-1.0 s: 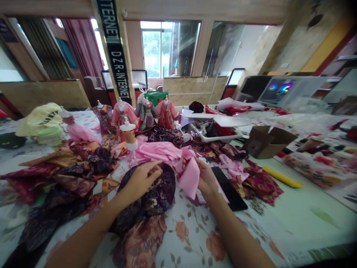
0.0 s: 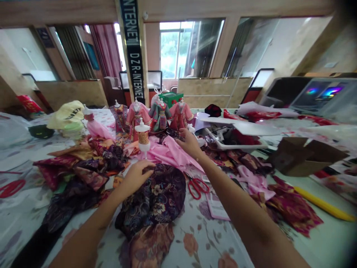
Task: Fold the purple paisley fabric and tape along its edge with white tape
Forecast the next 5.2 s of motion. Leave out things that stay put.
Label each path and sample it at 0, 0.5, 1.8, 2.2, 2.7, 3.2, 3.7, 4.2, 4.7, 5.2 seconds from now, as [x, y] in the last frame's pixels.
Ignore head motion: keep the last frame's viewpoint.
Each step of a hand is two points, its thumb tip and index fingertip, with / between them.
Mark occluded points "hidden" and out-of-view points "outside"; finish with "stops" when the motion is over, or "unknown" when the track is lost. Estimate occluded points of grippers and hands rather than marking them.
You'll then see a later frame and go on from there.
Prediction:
purple paisley fabric: [153, 205] [150, 205] [160, 218] [169, 233] [169, 232] [168, 245] [169, 244] [170, 247] [173, 236] [169, 237]
left hand: [153, 171]/[156, 167] [141, 186]/[142, 174] [117, 205]/[124, 204] [128, 204]/[140, 192] [138, 191]/[138, 187] [140, 185]/[139, 185] [138, 188]/[138, 180] [146, 200]/[154, 185] [148, 205]/[159, 204] [133, 182]/[135, 183]
right hand: [173, 144]/[174, 134] [174, 213]/[163, 210] [200, 227]/[184, 228] [203, 229]/[184, 226] [186, 211]/[182, 204] [150, 207]/[149, 206] [157, 200]/[159, 206] [149, 218]/[150, 227] [146, 231]/[144, 233] [153, 223]/[150, 208]

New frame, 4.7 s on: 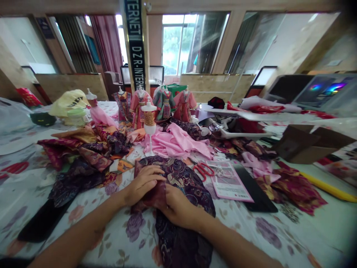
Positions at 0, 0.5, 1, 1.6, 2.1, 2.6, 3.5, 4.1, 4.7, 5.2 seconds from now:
purple paisley fabric: [181, 208] [178, 208] [170, 197] [175, 183] [152, 207] [164, 212] [160, 208] [149, 202] [159, 210] [159, 212]
left hand: [156, 181]/[167, 180] [140, 161]/[142, 162] unknown
right hand: [154, 204]/[152, 207] [162, 196]/[158, 183] [191, 253]/[167, 236] [219, 152]/[205, 154] [183, 173]/[182, 175] [186, 175]/[183, 175] [187, 175]/[186, 164] [176, 181]/[174, 177] [186, 190]/[182, 187] [183, 189]/[181, 188]

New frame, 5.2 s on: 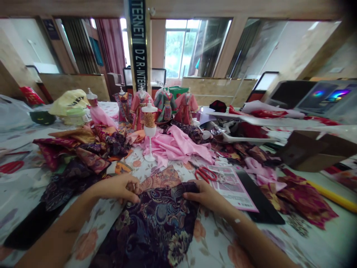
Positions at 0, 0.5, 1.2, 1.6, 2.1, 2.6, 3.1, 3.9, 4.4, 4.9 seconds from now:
purple paisley fabric: [156, 220] [148, 217] [153, 209] [157, 214] [158, 215] [157, 209] [152, 208] [146, 214] stops
roll of white tape: [117, 168] [117, 168] [117, 168] [117, 168] [117, 168] [117, 168] [117, 168] [110, 151] [104, 138] [102, 130]
left hand: [141, 200]/[135, 196] [134, 197]/[132, 194] [143, 177]/[158, 172] [160, 210]/[168, 187] [159, 213]/[168, 193] [156, 205]/[162, 186] [152, 201]/[157, 183] [124, 160]/[121, 164] [104, 144]/[100, 138] [107, 145]/[107, 140]
right hand: [183, 195]/[180, 194] [173, 184]/[171, 179] [191, 179]/[191, 171] [186, 185]/[178, 179] [171, 208]/[160, 195] [173, 209]/[167, 189] [178, 200]/[175, 195] [181, 195]/[181, 201] stops

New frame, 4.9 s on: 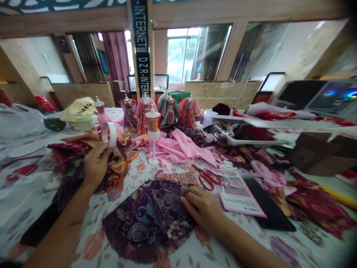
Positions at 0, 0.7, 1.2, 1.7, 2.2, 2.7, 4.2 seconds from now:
purple paisley fabric: [152, 216] [168, 214] stops
roll of white tape: [109, 135] [173, 184] [182, 171] [180, 180] [186, 180] [187, 178] [185, 177]
left hand: [114, 149]/[114, 144] [162, 189]/[166, 192] [171, 163]/[172, 168] [170, 172]/[174, 177] [171, 180]/[177, 174] [174, 181]/[169, 185] [173, 193]/[178, 180]
right hand: [183, 197]/[185, 205] [185, 196]/[186, 173] [194, 166]/[186, 165] [189, 184]/[184, 185] [182, 195]/[181, 196] [183, 189]/[182, 187] [181, 192]/[176, 188]

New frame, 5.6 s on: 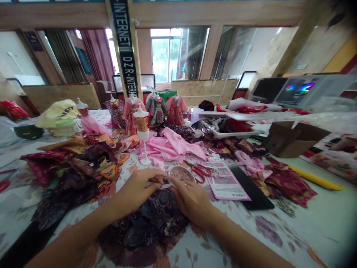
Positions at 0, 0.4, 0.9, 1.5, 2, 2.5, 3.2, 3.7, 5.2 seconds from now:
purple paisley fabric: [148, 222] [148, 222] [152, 212] [160, 224] [173, 213] [179, 218] [161, 193] [160, 193] [155, 185]
roll of white tape: [181, 177] [198, 161] [206, 158] [214, 158] [209, 158] [196, 165] [202, 162] [193, 166] [189, 178]
left hand: [160, 183]/[169, 176] [144, 163]/[146, 160] [158, 190]/[161, 178] [155, 199]/[171, 181] [157, 194]/[162, 167] [161, 197]/[171, 182] [166, 234]/[156, 198] [160, 227]/[165, 203] [139, 179]/[132, 182]
right hand: [175, 190]/[167, 178] [192, 168]/[187, 160] [203, 158]/[201, 152] [207, 154]/[213, 148] [198, 160]/[206, 149] [191, 168]/[193, 156] [193, 165]/[199, 152] [187, 170]/[190, 157] [182, 177]/[181, 181]

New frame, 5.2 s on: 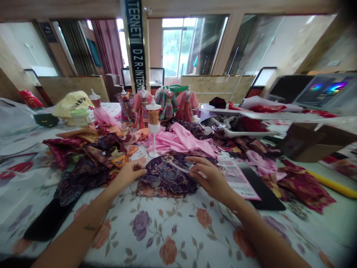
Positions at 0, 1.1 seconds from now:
purple paisley fabric: [170, 175] [175, 168]
roll of white tape: [200, 173] [188, 210]
left hand: [149, 170]/[142, 172] [142, 190]/[156, 170]
right hand: [192, 171]/[191, 175] [163, 185]/[163, 185]

